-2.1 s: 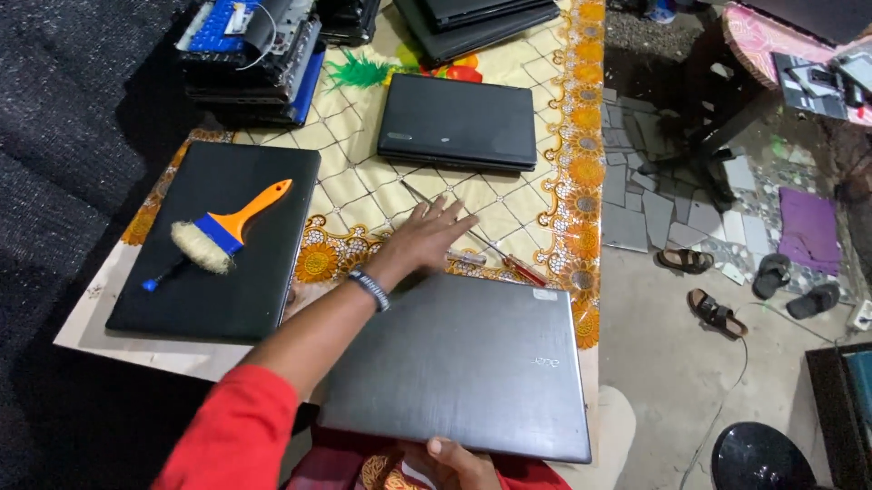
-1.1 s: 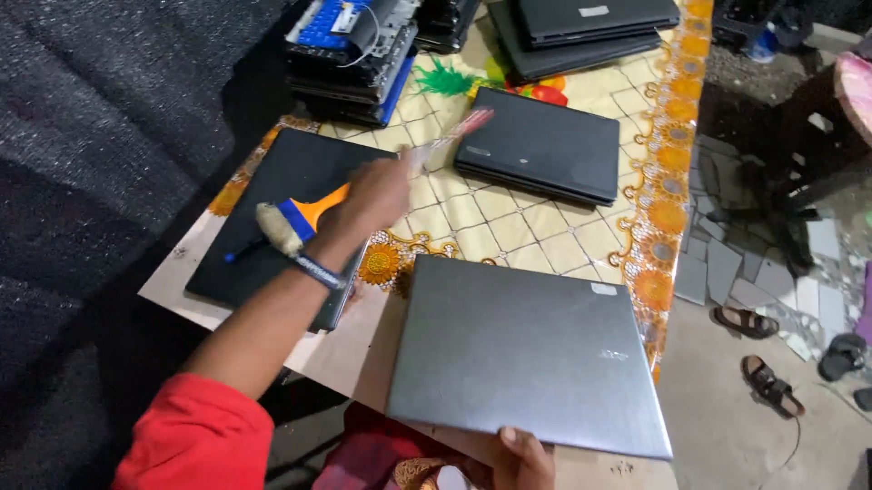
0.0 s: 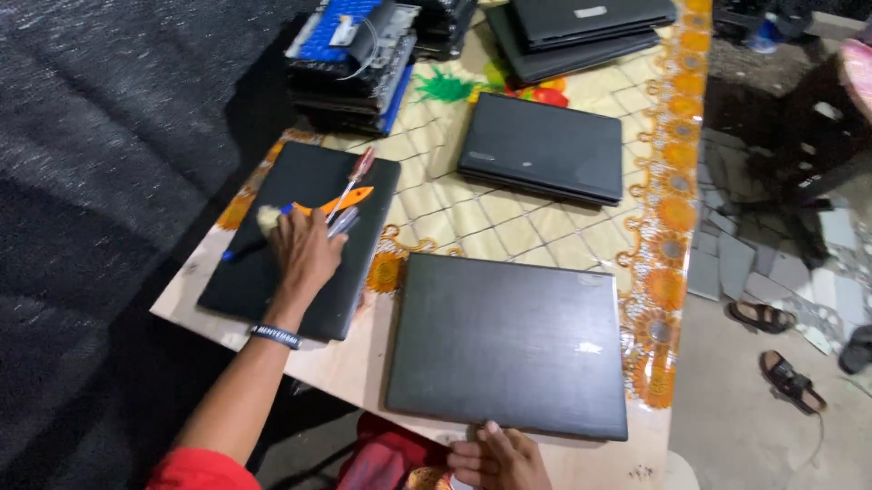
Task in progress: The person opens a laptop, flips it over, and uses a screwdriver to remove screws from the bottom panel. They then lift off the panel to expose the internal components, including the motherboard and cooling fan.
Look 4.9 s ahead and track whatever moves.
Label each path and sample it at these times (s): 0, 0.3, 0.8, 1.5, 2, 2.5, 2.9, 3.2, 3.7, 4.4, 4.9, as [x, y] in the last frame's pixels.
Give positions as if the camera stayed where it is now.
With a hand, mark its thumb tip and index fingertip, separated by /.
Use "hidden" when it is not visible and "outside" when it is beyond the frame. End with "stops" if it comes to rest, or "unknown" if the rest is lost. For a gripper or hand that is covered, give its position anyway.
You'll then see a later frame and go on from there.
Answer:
grey Acer laptop: [508, 346] [508, 344] [508, 344] [504, 342] [505, 340] [511, 336] [513, 333] [510, 314] [509, 286] stops
long red-handled screwdriver: [342, 196] [348, 202] [365, 206] [353, 226] stops
clear-handled screwdriver: [335, 229] [334, 235] [346, 243] [346, 272] [392, 288] [389, 318] stops
left hand: [343, 239]/[323, 223] [331, 237]/[312, 221] [341, 256]/[340, 229] [427, 364]/[406, 339] [402, 327]/[386, 298] [375, 319]/[396, 294] [403, 305]/[422, 267] [401, 230]/[417, 235] [445, 180]/[439, 196] [436, 184]/[431, 190] [415, 232]/[410, 227]
right hand: [490, 420]/[476, 439] [569, 451]/[558, 444] [637, 439]/[650, 428] [607, 414]/[629, 421] [614, 411]/[624, 420] [638, 421]/[661, 382] [684, 323]/[696, 303] [617, 339]/[634, 347] [603, 368]/[624, 356] [605, 367]/[621, 356] [588, 356]/[620, 358]

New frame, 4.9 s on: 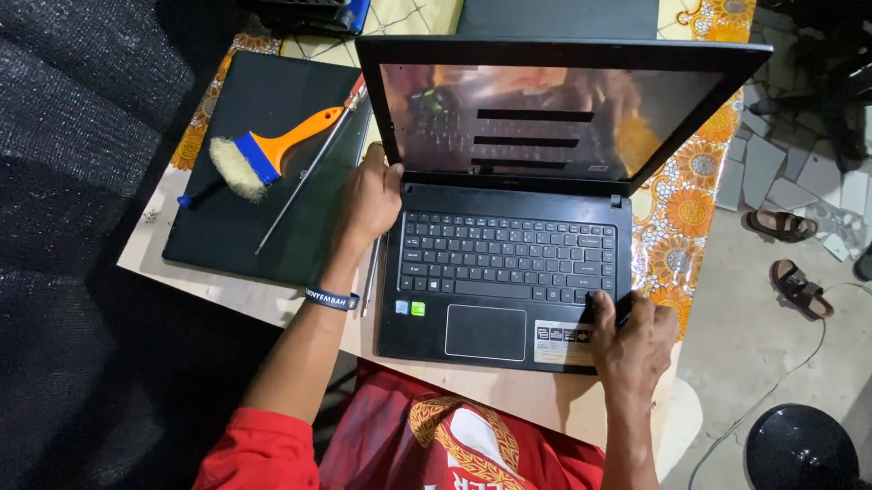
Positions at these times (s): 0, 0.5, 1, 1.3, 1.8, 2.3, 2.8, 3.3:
grey Acer laptop: [511, 220] [513, 222] [514, 224] [512, 226] [515, 227] [516, 237] [522, 280] [515, 278]
left hand: [399, 165]/[392, 158] [402, 164]/[396, 161] [425, 201]/[399, 199] [421, 201]/[398, 192] [424, 196]/[400, 214] [394, 121]/[376, 107] [384, 326]/[387, 324] [401, 336]/[400, 285]
right hand: [599, 297]/[633, 296] [590, 294]/[633, 286] [617, 310]/[638, 297] [613, 310]/[634, 304] [622, 303]/[631, 300] [624, 312]/[636, 297] [675, 272]/[650, 280] [634, 282]/[630, 264]

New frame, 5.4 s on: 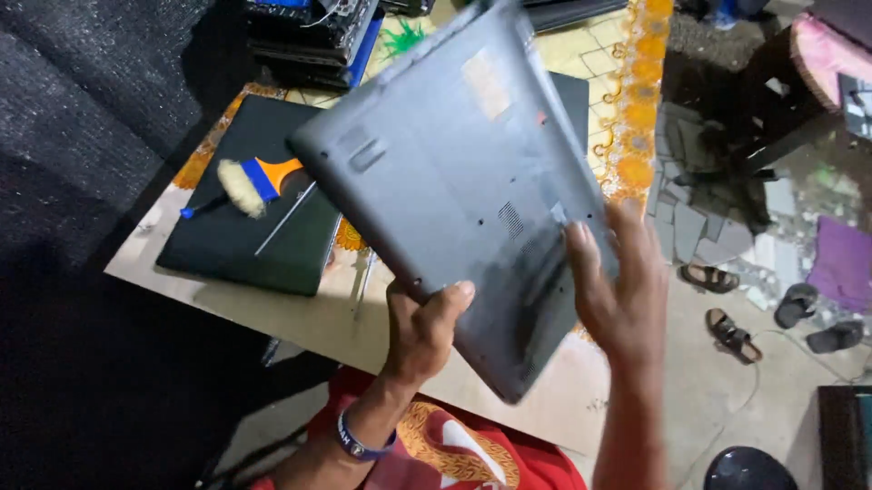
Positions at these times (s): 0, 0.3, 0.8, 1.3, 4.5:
grey Acer laptop: [463, 197] [490, 234] [490, 256] [511, 266] [495, 288]
laptop bottom access panel: [425, 245] [446, 269] [458, 306] [479, 317] [480, 327]
left hand: [466, 295]/[464, 300] [476, 302]/[464, 293] [479, 355]/[469, 304] [480, 372]/[489, 338] unknown
right hand: [585, 240]/[603, 211] [588, 322]/[576, 313] [609, 327]/[600, 334] [613, 302]/[602, 310] [597, 323]/[608, 328]

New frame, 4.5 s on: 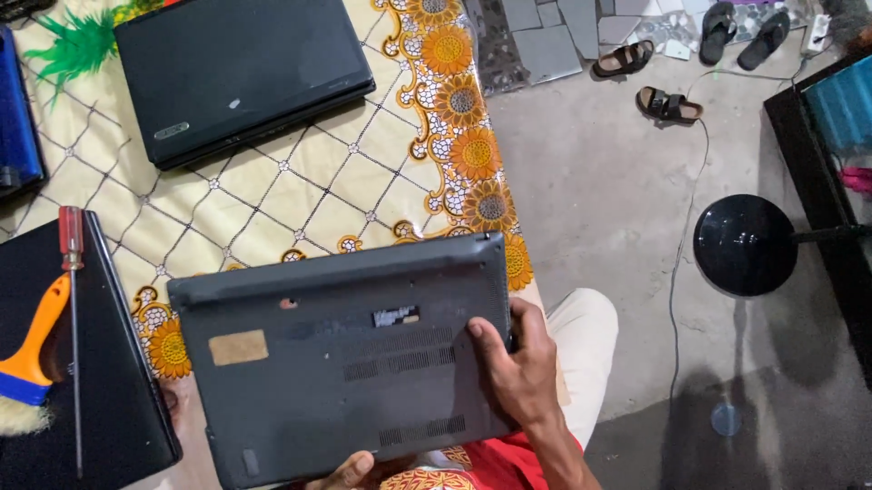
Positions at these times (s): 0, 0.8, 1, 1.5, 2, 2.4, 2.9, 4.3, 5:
grey Acer laptop: [347, 361] [357, 320] [367, 312] [375, 299] [350, 310] [347, 316] [345, 313] [346, 325] [346, 325]
clear-handled screwdriver: [210, 363] [210, 363] [210, 363] [210, 363] [210, 363] [210, 363] [210, 363] [195, 380] outside
laptop bottom access panel: [352, 427] [359, 383] [374, 367] [384, 350] [361, 358] [355, 364] [357, 364] stops
right hand: [479, 323]/[500, 304] [482, 265]/[485, 274] [482, 254]/[488, 262] [471, 242]/[491, 242] [445, 260]/[487, 260] [450, 251]/[489, 267] [492, 280]/[487, 268] [517, 364]/[521, 344] outside

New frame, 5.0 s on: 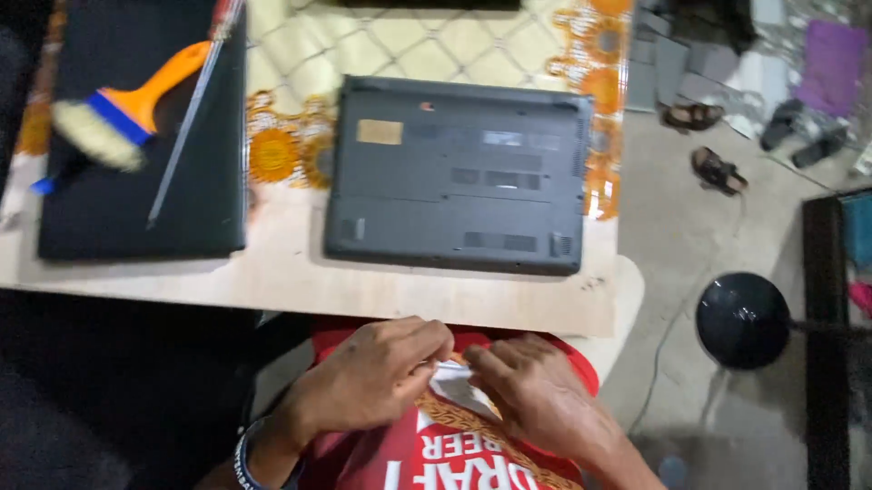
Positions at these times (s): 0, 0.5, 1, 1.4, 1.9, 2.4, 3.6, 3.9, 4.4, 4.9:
clear-handled screwdriver: [454, 358] [560, 322] [543, 308] [503, 319] [488, 310] [484, 307] [473, 307] [494, 311] [521, 312] [524, 307]
left hand: [433, 365]/[437, 363] [473, 274]/[478, 196] [466, 272]/[474, 198] [399, 277]/[407, 194] [387, 268]/[362, 188] [423, 275]/[391, 181] [423, 274]/[399, 211] [417, 270]/[400, 210] [421, 272]/[400, 210] [508, 275]/[508, 210]
right hand: [473, 378]/[468, 350] [580, 364]/[580, 354] [561, 345]/[569, 351] [526, 350]/[530, 369] [508, 347]/[516, 352] [501, 347]/[508, 344] [486, 343]/[493, 347] [504, 348]/[506, 356] [526, 353]/[521, 364] [528, 340]/[528, 348]

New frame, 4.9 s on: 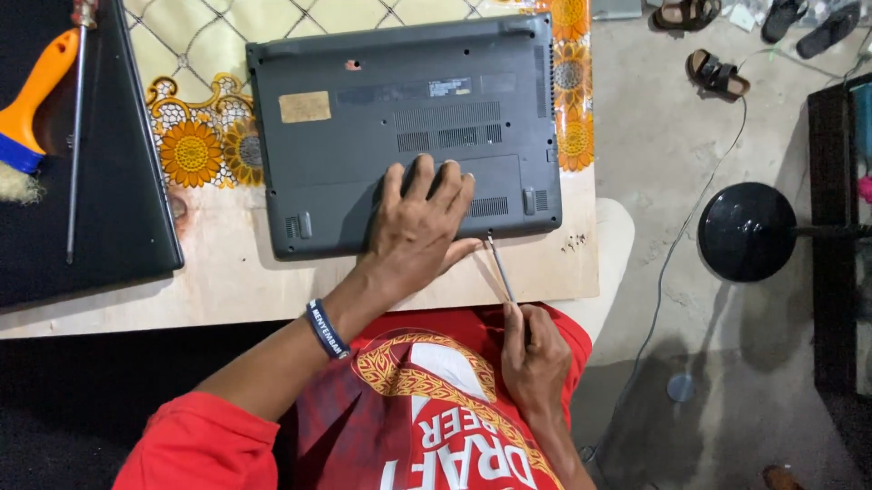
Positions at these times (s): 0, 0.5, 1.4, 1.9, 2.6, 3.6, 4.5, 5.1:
clear-handled screwdriver: [504, 278] [503, 279] [564, 231] [551, 224] [549, 241] [639, 255] [582, 184] [594, 196]
laptop bottom access panel: [373, 200] [373, 200] [373, 200] [373, 200] [379, 211] [135, 223] [136, 88] [202, 85]
left hand: [479, 249]/[468, 178] [478, 244]/[461, 181] [457, 215]/[473, 193] [460, 217]/[472, 193] [463, 215]/[465, 199] [177, 270]/[150, 217] [125, 113]/[122, 97] [209, 112]/[160, 64]
right hand: [510, 315]/[511, 321] [511, 309]/[509, 332] [594, 263]/[598, 274] [566, 254]/[572, 261] [523, 256]/[508, 277] [575, 269]/[573, 262] [559, 216]/[565, 198] [567, 227]/[567, 214]

